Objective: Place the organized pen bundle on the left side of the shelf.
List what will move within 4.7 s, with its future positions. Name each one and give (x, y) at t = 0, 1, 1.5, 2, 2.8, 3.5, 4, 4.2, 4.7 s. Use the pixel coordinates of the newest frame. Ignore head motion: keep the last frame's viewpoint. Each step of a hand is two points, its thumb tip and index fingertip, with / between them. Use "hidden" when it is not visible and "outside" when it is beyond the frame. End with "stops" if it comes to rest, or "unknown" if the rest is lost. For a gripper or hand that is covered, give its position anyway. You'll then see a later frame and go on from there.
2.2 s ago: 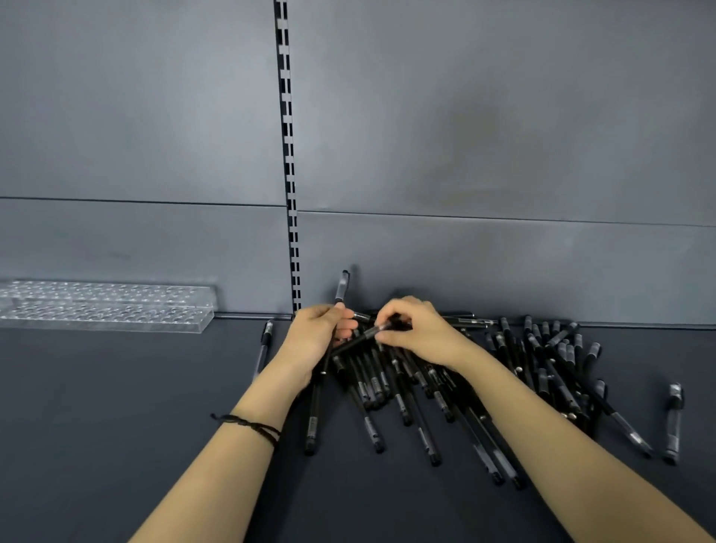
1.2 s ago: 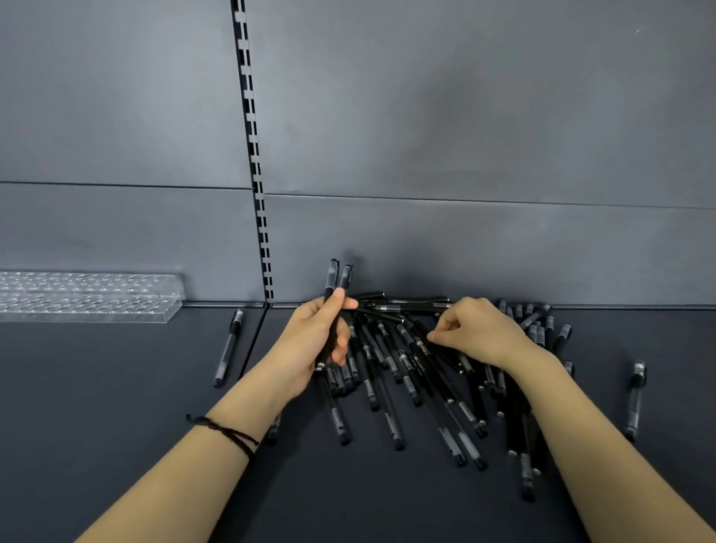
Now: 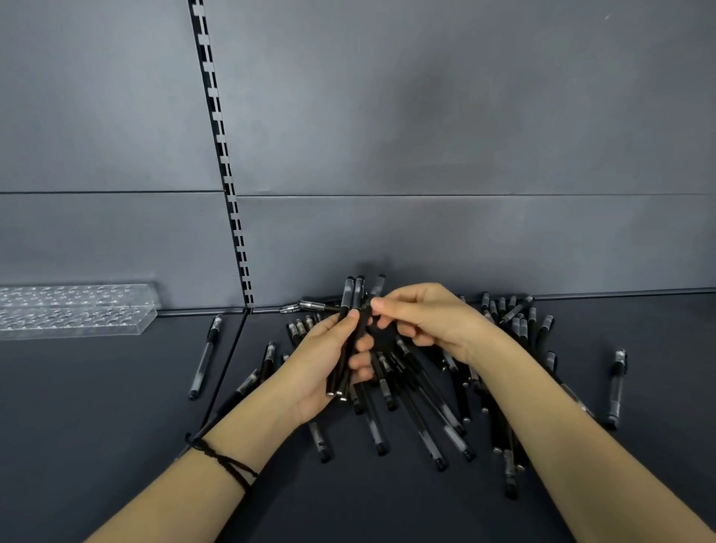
bundle of black gel pens: (347, 336) (340, 335) (347, 331) (268, 312) (286, 311) (310, 324) (252, 308) (248, 307) (265, 315)
left hand: (361, 309)/(378, 320) (356, 312)/(371, 315) (346, 303)/(369, 306) (277, 281)/(282, 288) (303, 279)/(313, 291) (319, 291)/(336, 295) (272, 269)/(270, 294) (274, 271)/(265, 295) (287, 283)/(296, 283)
right hand: (371, 301)/(374, 315) (411, 346)/(428, 344) (350, 338)/(358, 343) (364, 316)/(367, 317) (399, 318)/(399, 307) (329, 328)/(326, 337) (364, 295)/(364, 284) (356, 306)/(357, 293) (337, 304)/(336, 299)

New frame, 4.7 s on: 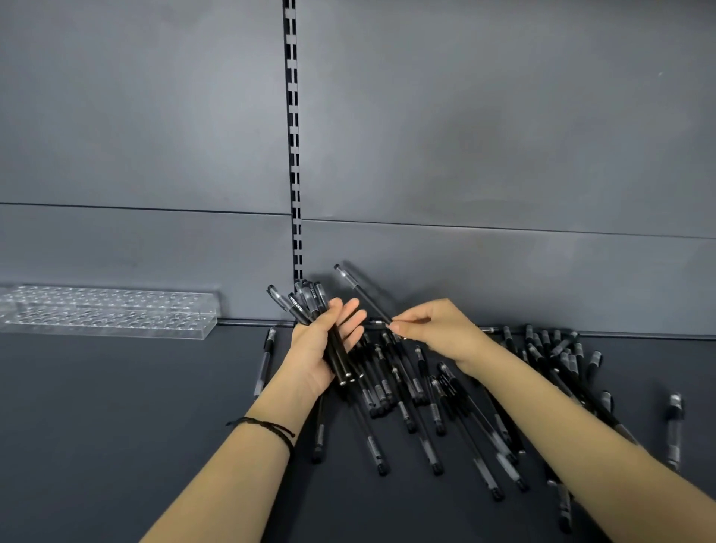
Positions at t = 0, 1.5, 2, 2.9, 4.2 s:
bundle of black gel pens: (323, 331) (420, 364) (420, 365) (412, 362) (391, 351)
left hand: (345, 302)/(353, 303) (450, 334)/(453, 340) (452, 332)/(446, 342) (442, 332)/(445, 339) (420, 325)/(411, 331)
right hand: (390, 326)/(388, 321) (479, 374)/(512, 381) (468, 359)/(503, 384) (465, 375)/(477, 373) (490, 344)/(486, 331)

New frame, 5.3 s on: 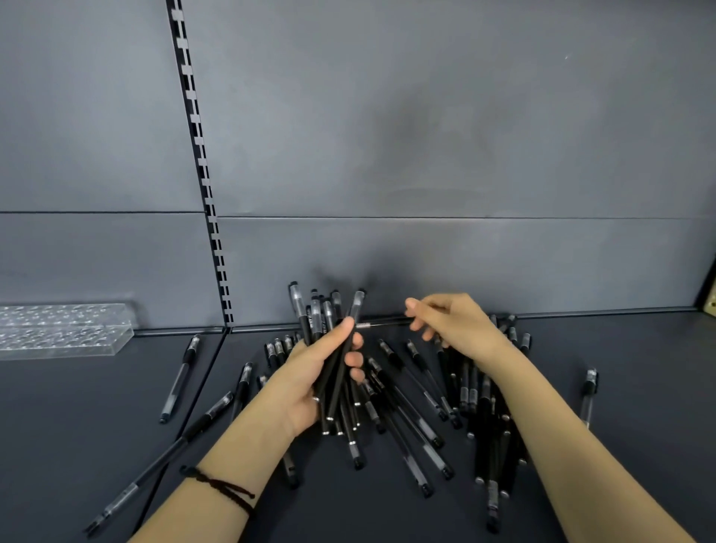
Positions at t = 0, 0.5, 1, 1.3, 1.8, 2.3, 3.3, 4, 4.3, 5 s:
bundle of black gel pens: (328, 358) (327, 359) (328, 359) (329, 361) (331, 361) (329, 359) (349, 365) (381, 386) (380, 390) (329, 351)
left hand: (361, 320)/(365, 340) (361, 325)/(355, 344) (363, 327)/(357, 345) (365, 334)/(354, 337) (367, 334)/(359, 340) (356, 325)/(363, 329) (396, 359)/(388, 334) (413, 426)/(412, 391) (417, 411)/(412, 383) (372, 342)/(365, 326)
right hand: (407, 300)/(406, 319) (454, 327)/(462, 348) (423, 355)/(447, 354) (416, 332)/(446, 355) (415, 353)/(432, 347) (404, 314)/(403, 308) (372, 294)/(377, 273) (360, 281)/(328, 308) (366, 299)/(331, 307) (393, 263)/(372, 267)

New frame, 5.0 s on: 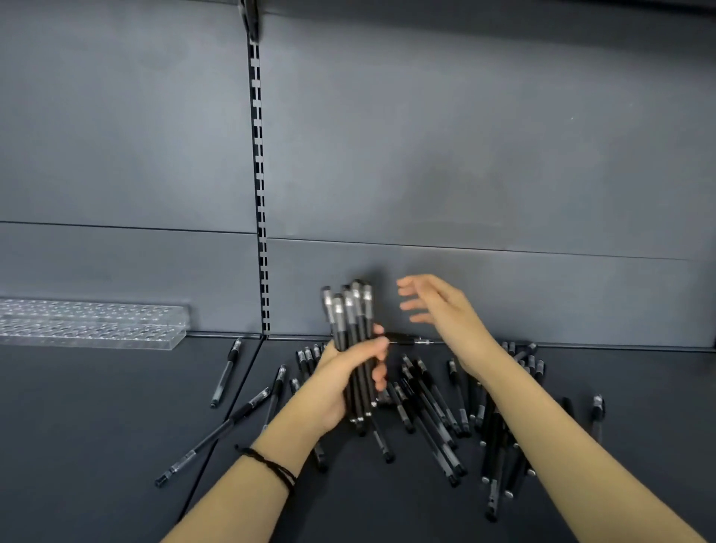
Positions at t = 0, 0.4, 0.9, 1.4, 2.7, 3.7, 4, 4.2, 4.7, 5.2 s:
bundle of black gel pens: (355, 353) (316, 345) (309, 339) (309, 338) (383, 378) (266, 415) outside outside outside outside
left hand: (392, 346)/(387, 334) (341, 324)/(338, 324) (332, 318)/(325, 318) (335, 320)/(327, 318) (414, 410)/(411, 388) (299, 444)/(309, 413) outside outside outside outside
right hand: (413, 282)/(395, 284) (409, 333)/(401, 331) (400, 335)/(398, 340) (395, 353)/(394, 352) (414, 259)/(371, 265) (241, 322)/(240, 338) outside outside outside outside

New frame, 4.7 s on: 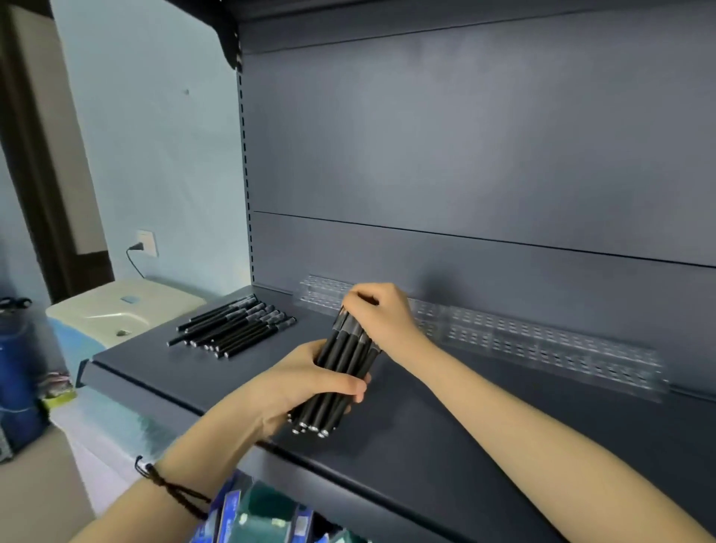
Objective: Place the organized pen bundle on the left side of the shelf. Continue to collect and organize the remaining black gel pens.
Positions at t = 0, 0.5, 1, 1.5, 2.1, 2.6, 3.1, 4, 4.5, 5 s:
bundle of black gel pens: (339, 369) (289, 325) (280, 337) (271, 338) (280, 335) (280, 335) hidden hidden hidden hidden
left hand: (365, 397)/(364, 368) (294, 325)/(289, 297) (225, 306)/(260, 286) (226, 304)/(258, 292) (282, 305)/(283, 308) (550, 440)/(556, 414) outside outside outside outside
right hand: (348, 303)/(360, 319) (304, 288)/(310, 294) (285, 294)/(295, 311) (269, 301)/(274, 289) (334, 319)/(350, 312) (611, 479)/(634, 450) outside outside outside outside

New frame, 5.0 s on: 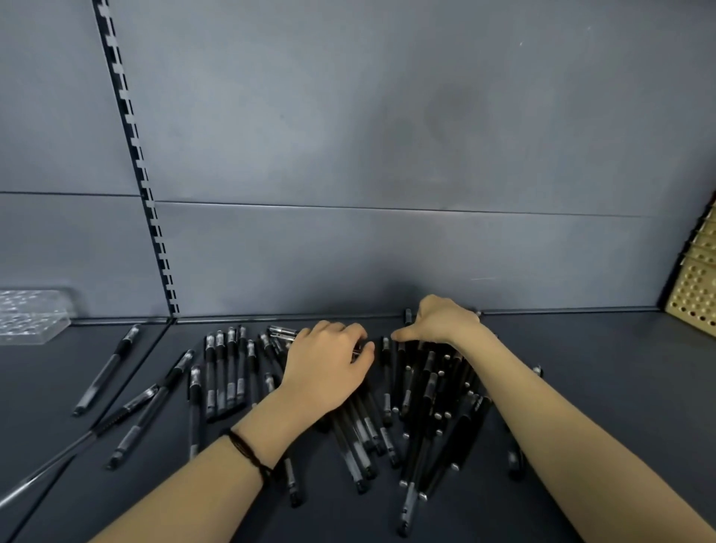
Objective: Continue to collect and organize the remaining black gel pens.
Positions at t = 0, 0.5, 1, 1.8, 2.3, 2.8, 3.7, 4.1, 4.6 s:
small bunch of black gel pens: hidden hidden (393, 342) (359, 312) (370, 330) (370, 326) (361, 325) (375, 330) (391, 339)
left hand: (371, 339)/(365, 333) (367, 331)/(363, 333) (356, 326)/(356, 329) (365, 317)/(375, 318) (381, 319)/(393, 332) (381, 316)/(394, 329) (373, 314)/(385, 325) (381, 327)/(392, 345) (410, 353)/(414, 340)
right hand: (387, 339)/(420, 332) (374, 314)/(407, 335) (376, 338)/(401, 337) (380, 299)/(380, 317) (434, 379)/(424, 345) (410, 363)/(414, 348) (400, 378)/(401, 348) (410, 364)/(410, 337) (399, 342)/(405, 314)

